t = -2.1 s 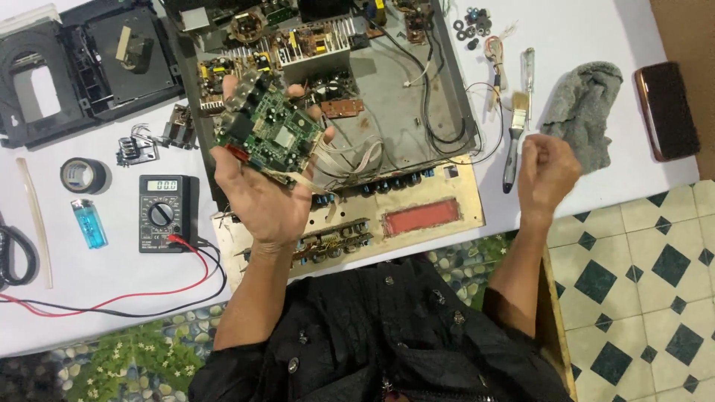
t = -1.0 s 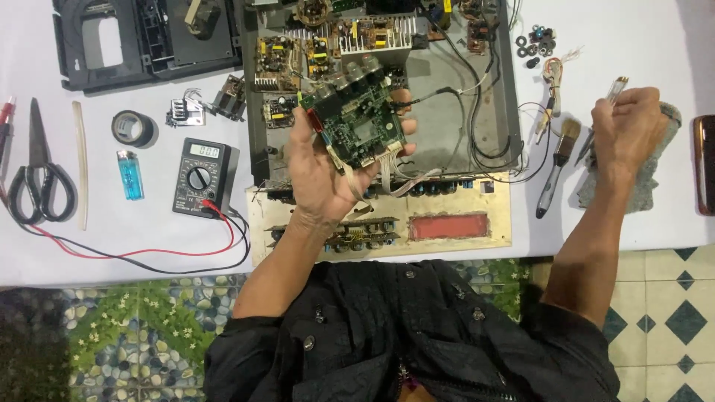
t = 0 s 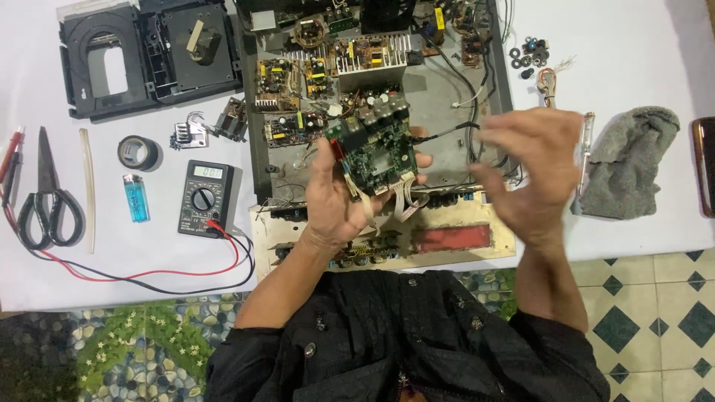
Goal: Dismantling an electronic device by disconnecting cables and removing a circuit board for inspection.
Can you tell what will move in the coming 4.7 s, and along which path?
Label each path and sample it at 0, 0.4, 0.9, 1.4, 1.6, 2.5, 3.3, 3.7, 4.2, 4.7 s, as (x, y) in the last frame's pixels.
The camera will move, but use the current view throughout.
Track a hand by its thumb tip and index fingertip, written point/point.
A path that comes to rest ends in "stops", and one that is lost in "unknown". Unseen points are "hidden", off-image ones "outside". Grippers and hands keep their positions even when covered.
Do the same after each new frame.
green circuit board with cables: (375, 147) (383, 158) (392, 157) (386, 153) (392, 156) (394, 154) (405, 154) (398, 146) (357, 108) (363, 99)
left hand: (326, 137)/(389, 123) (341, 163)/(388, 158) (356, 180)/(389, 127) (370, 193)/(379, 150) (384, 197)/(376, 152) (371, 180)/(385, 129) (393, 187)/(394, 129) (379, 168)/(382, 121) (307, 106)/(372, 95) (319, 87)/(393, 86)
right hand: (469, 161)/(482, 135) (424, 154)/(434, 146) (423, 139)/(434, 148) (437, 141)/(437, 139) (429, 151)/(432, 147) (443, 138)/(436, 147) (430, 134)/(429, 140) (423, 130)/(420, 133) (447, 142)/(439, 125) (470, 128)/(462, 135)

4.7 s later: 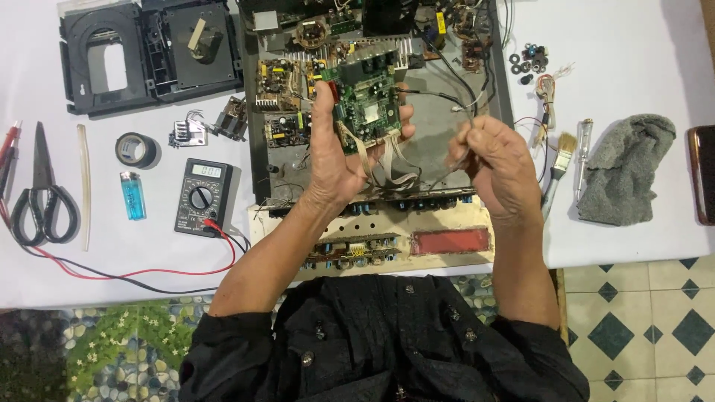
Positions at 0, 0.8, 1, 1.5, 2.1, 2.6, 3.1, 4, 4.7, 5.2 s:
green circuit board with cables: (365, 100) (362, 108) (353, 111) (340, 101) (373, 129) (375, 136) (372, 129) stops
black-handled paintbrush: (557, 175) (557, 175) (557, 175) (557, 175) (562, 172) (557, 172) (477, 172) (451, 178) (492, 180) (511, 198)
left hand: (323, 88)/(395, 89) (319, 93)/(377, 77) (309, 107)/(381, 81) (289, 112)/(336, 77) (328, 131)/(401, 109) (335, 127)/(397, 119) (326, 125)/(388, 122) (324, 123)/(399, 119) (336, 118)/(409, 121) (325, 115)/(399, 110)
right hand: (471, 132)/(463, 139) (544, 142)/(538, 132) (611, 167)/(602, 156) (557, 182)/(555, 176) (541, 194)/(562, 188) (571, 203)/(559, 192) (499, 198)/(496, 193) (453, 188)/(452, 185) (480, 177)/(478, 175) (512, 194)/(509, 193)

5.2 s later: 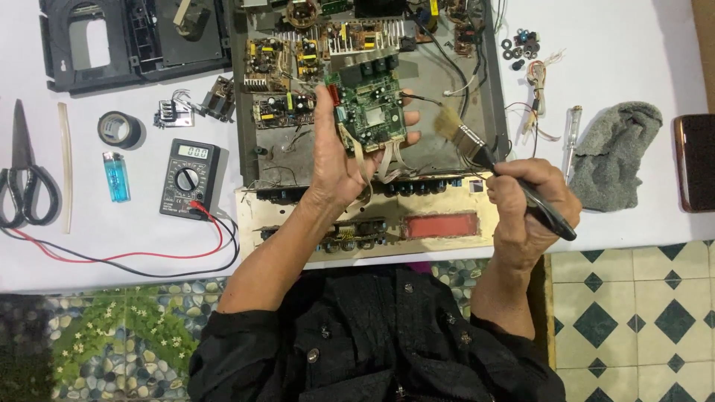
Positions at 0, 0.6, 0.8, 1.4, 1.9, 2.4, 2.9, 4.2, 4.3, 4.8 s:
green circuit board with cables: (368, 105) (362, 104) (369, 106) (379, 117) (391, 144) (392, 157) (417, 177) (394, 147) (391, 141) (392, 132)
black-handled paintbrush: (498, 170) (560, 144) (553, 148) (547, 149) stops
left hand: (313, 89)/(390, 87) (313, 91)/(387, 91) (317, 91)/(395, 93) (330, 109)/(403, 100) (340, 159)/(407, 120) (353, 215)/(398, 144) (362, 230)/(418, 145) (341, 183)/(386, 116) (344, 182)/(383, 115) (346, 164)/(381, 101)
right hand: (501, 170)/(498, 170) (552, 150)/(552, 141) (541, 159)/(546, 146) (567, 196)/(553, 149) (405, 178)/(414, 174) (406, 185)/(412, 185) (425, 183)/(427, 179) (417, 169)/(411, 176) (425, 166)/(414, 167) (391, 188)/(394, 182)

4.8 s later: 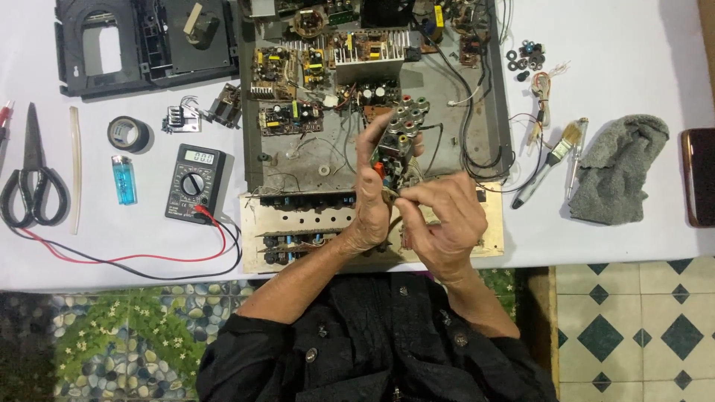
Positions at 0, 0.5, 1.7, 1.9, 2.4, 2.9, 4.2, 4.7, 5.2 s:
green circuit board with cables: (400, 143) (408, 139) (398, 136) (398, 135) (390, 139) (384, 140) (384, 139) (377, 145) (381, 148)
clear-handled tester screwdriver: (577, 159) (577, 159) (577, 159) (577, 159) (577, 159) (597, 141) (443, 198) (436, 216) (415, 219)
left hand: (353, 174)/(389, 112) (369, 164)/(390, 115) (355, 154)/(387, 118) (361, 150)/(396, 125) (354, 165)/(409, 142) (353, 160)/(340, 143) (338, 126)/(409, 132) (337, 135)/(395, 141) (343, 135)/(396, 143)
right hand: (397, 197)/(400, 192) (409, 181)/(410, 183) (405, 202)/(406, 191) (391, 210)/(397, 198) (558, 165)/(562, 172) (580, 149)/(591, 155) (496, 167)/(501, 154) (448, 191)/(459, 182) (430, 191)/(442, 185)

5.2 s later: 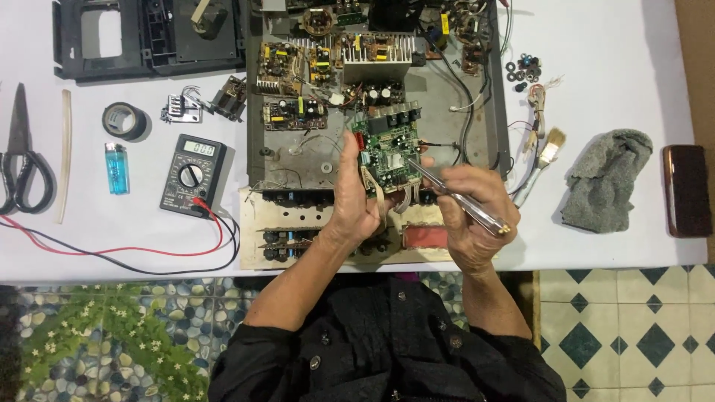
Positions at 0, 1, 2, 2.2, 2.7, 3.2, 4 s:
clear-handled tester screwdriver: (460, 199) (428, 174) (435, 173) (455, 170) (453, 179) (456, 190) (448, 193)
left hand: (354, 131)/(402, 143) (353, 128)/(395, 140) (349, 131)/(412, 142) stops
right hand: (439, 189)/(450, 185) (448, 209)/(443, 193) (435, 204)/(427, 193) (454, 202)/(441, 194) (454, 203)/(443, 197) (453, 214)/(446, 208) (448, 219)/(439, 212)

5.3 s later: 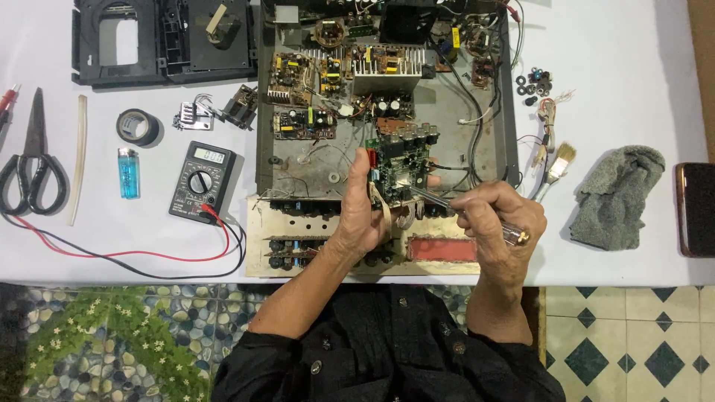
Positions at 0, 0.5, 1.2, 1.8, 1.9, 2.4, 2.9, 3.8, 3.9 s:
left hand: (360, 150)/(416, 157) (365, 145)/(400, 156) (365, 139)/(391, 153) (359, 139)/(372, 149) (361, 140)/(374, 149) (362, 133)/(381, 142) (367, 154)/(415, 155) (368, 152)/(426, 162) (369, 158)/(425, 156)
right hand: (471, 202)/(458, 205) (441, 217)/(448, 203) (451, 205)/(454, 197) (459, 205)/(463, 198) (457, 204)/(461, 197) (460, 209)/(464, 203) (456, 213)/(457, 209) stops

